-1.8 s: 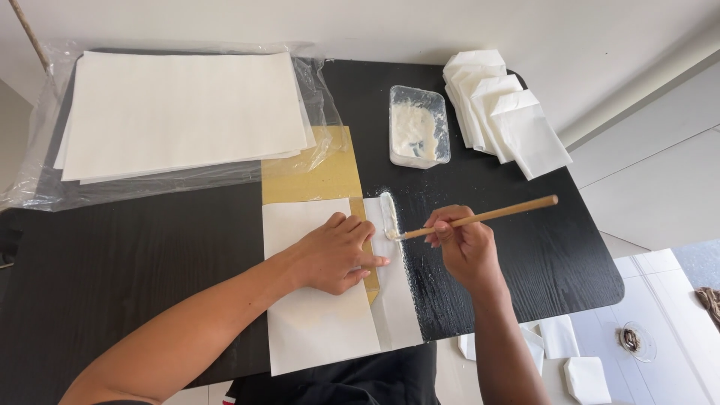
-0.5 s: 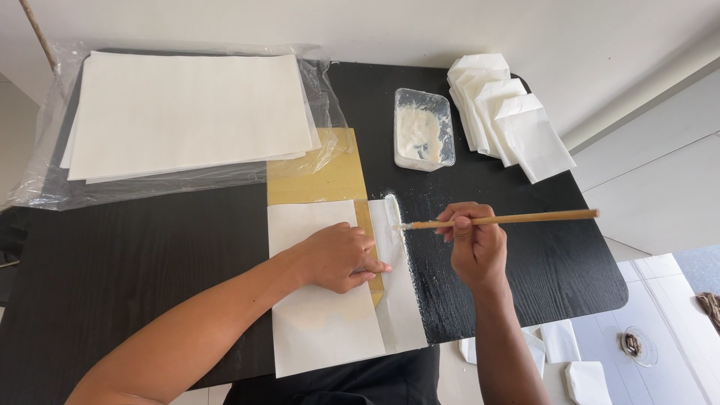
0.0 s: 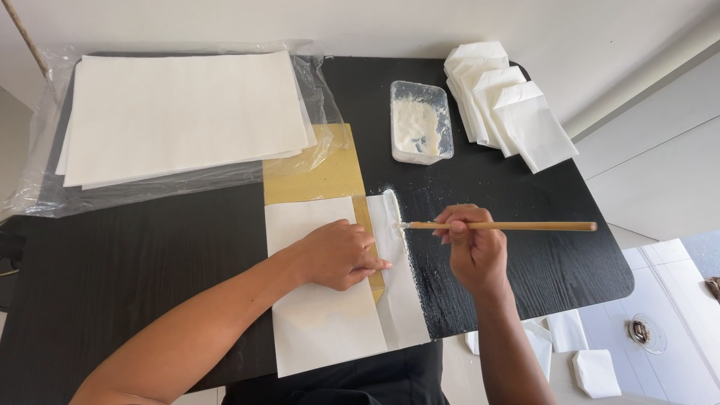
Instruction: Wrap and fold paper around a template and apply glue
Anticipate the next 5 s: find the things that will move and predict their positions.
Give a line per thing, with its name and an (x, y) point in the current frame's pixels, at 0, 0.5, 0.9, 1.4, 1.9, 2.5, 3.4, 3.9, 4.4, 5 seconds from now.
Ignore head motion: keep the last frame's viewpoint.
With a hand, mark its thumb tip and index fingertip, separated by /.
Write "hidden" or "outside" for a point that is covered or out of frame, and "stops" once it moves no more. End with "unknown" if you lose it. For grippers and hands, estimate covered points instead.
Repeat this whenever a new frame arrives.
wooden glue brush: (497, 226) (493, 230) (497, 228) (504, 233) (506, 236) (460, 211) (520, 256) (498, 271) (529, 283) (513, 305)
white paper sheet: (343, 283) (342, 282) (341, 283) (338, 276) (336, 276) (335, 279) (331, 268) (327, 272) stops
left hand: (368, 270)/(384, 267) (365, 276)/(385, 276) (373, 287)/(384, 276) (373, 296)/(383, 281) (372, 296)/(382, 281) (372, 298)/(384, 281) (370, 293)/(381, 280) (370, 286)/(380, 280) (365, 286)/(377, 274) (367, 284)/(375, 276)
right hand: (458, 220)/(449, 224) (454, 222)/(446, 226) (458, 227)/(446, 234) (464, 230)/(452, 235) (466, 235)/(451, 237) (426, 201)/(421, 209) (464, 247)/(456, 244) (454, 263)/(443, 262) (456, 281)/(457, 269) (437, 288)/(445, 288)

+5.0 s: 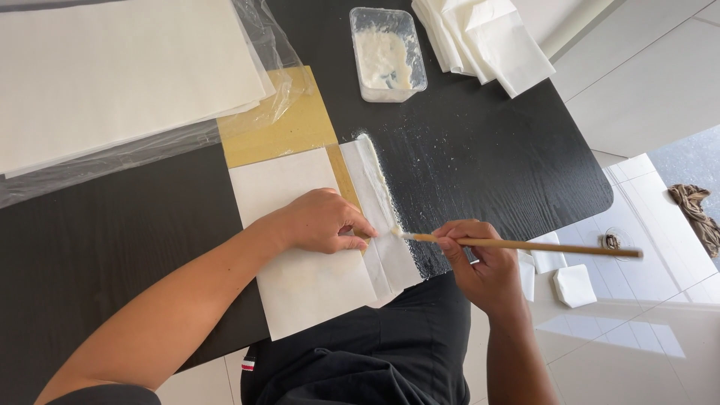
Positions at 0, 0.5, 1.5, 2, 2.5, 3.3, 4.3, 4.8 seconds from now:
wooden glue brush: (519, 244) (534, 252) (545, 249) (514, 253) (569, 277) (558, 255) (508, 232) (495, 196)
left hand: (366, 245)/(373, 235) (364, 247)/(371, 234) (362, 247)/(371, 234) (361, 247)/(369, 234) (361, 246)/(370, 233) (361, 246)/(370, 233) (364, 248)/(356, 235) (363, 248)/(352, 239)
right hand: (440, 238)/(448, 237) (442, 236)/(453, 234) (455, 245)/(459, 240) (446, 264)/(443, 261) (466, 272)/(483, 266) (463, 268)/(473, 268) (459, 252)/(447, 264) (451, 223)/(442, 242)

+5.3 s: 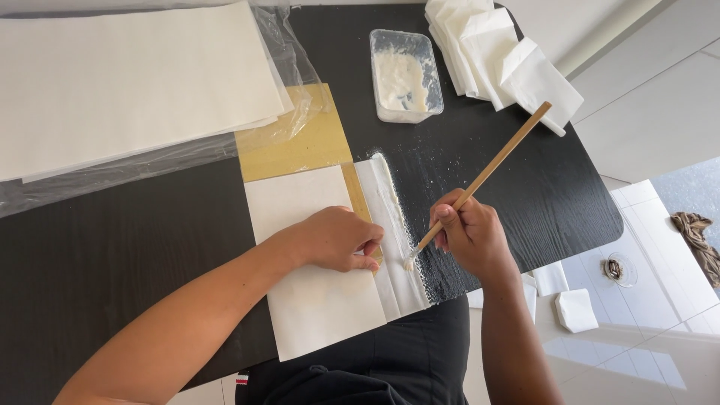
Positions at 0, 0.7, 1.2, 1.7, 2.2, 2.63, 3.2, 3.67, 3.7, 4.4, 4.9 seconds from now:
wooden glue brush: (478, 182) (455, 157) (459, 166) (483, 181) (504, 203) (516, 232) (543, 257) (528, 239) (526, 239) (552, 261) (556, 235)
right hand: (439, 203)/(432, 221) (411, 160)/(404, 169) (415, 154)/(406, 156) (441, 177)/(421, 172) (464, 211)/(433, 204) (476, 244)/(438, 234) (492, 242)/(451, 236) (494, 252)/(449, 249) (497, 253)/(450, 250) (525, 273)/(468, 267) (522, 234)/(472, 235)

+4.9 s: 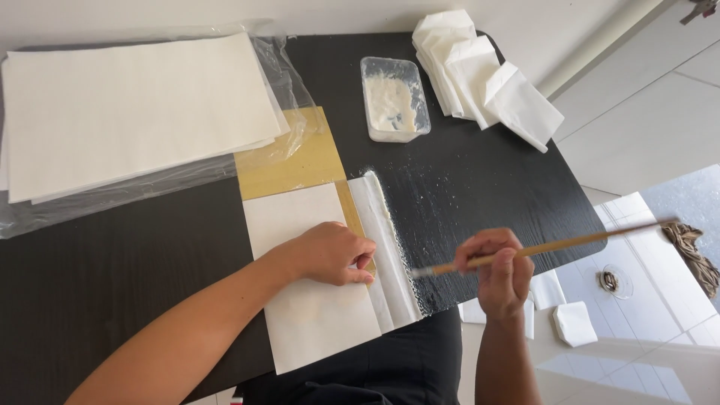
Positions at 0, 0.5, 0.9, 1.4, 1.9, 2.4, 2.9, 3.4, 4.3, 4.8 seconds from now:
wooden glue brush: (544, 247) (469, 135) (447, 151) (428, 166) stops
left hand: (369, 277)/(355, 272) (373, 277)/(358, 271) (376, 279)/(362, 273) (341, 222)/(332, 177) (340, 237)/(329, 177) (340, 237)/(329, 175) (340, 237)/(329, 176) (342, 235)/(329, 173) (336, 231)/(357, 202) (339, 228)/(348, 210)
right hand: (514, 248)/(467, 249) (443, 125)/(442, 116) (425, 141)/(425, 131) (414, 220)/(409, 216) (365, 178)/(353, 178) (353, 183)/(355, 187) (346, 180)/(368, 197) (371, 205)/(370, 214) (382, 235)/(366, 224) (368, 263)/(360, 232)

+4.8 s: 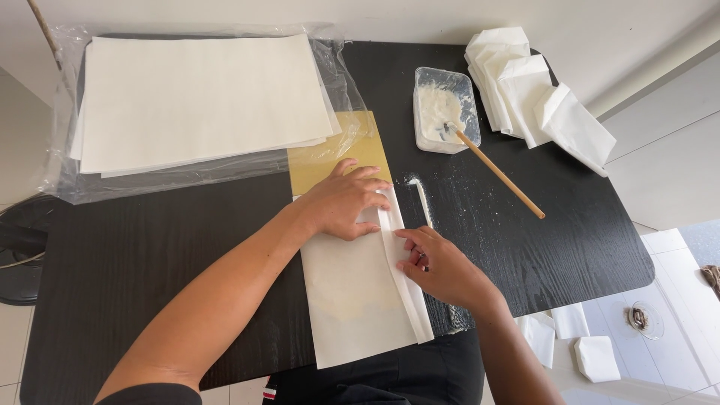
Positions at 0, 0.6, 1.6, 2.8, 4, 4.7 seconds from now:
yellow cardboard template: (338, 159) (338, 159) (338, 159) (338, 159) (341, 183) (340, 181)
left hand: (378, 230)/(387, 213) (374, 217)/(381, 208) (381, 227)/(374, 202) (352, 368)/(350, 309) (348, 372)/(352, 323) (346, 363)/(345, 317)
right hand: (405, 268)/(398, 236) (403, 289)/(401, 252) (419, 336)/(413, 321) (388, 232)/(383, 204) (395, 371)/(387, 297) (398, 332)/(370, 298)

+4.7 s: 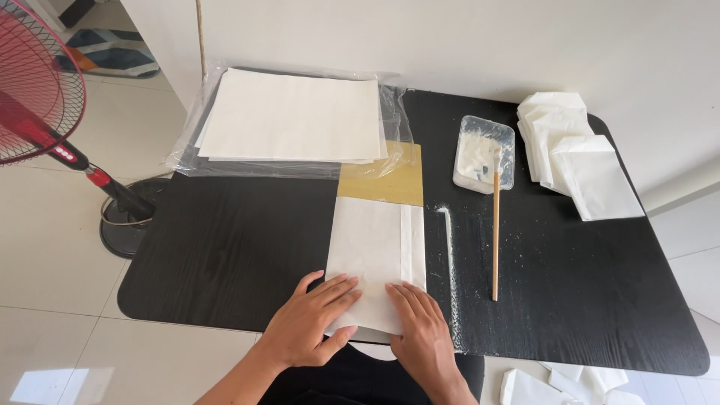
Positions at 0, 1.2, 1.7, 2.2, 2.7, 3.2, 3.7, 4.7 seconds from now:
yellow cardboard template: (381, 179) (367, 178) (367, 178) (367, 178) (367, 178) (367, 178) (367, 178) (361, 180)
left hand: (354, 329)/(362, 293) (379, 259)/(375, 245) (384, 258)/(353, 258) (380, 261)/(358, 261) (371, 289)/(362, 259) (353, 278)/(358, 256) (365, 283)/(368, 239) (373, 337)/(362, 272)
right hand: (409, 329)/(389, 287) (381, 292)/(396, 256) (382, 293)/(396, 258) (383, 292)/(397, 258) (382, 293)/(397, 258) (377, 298)/(386, 257) (372, 283)/(379, 249) (380, 310)/(378, 277)

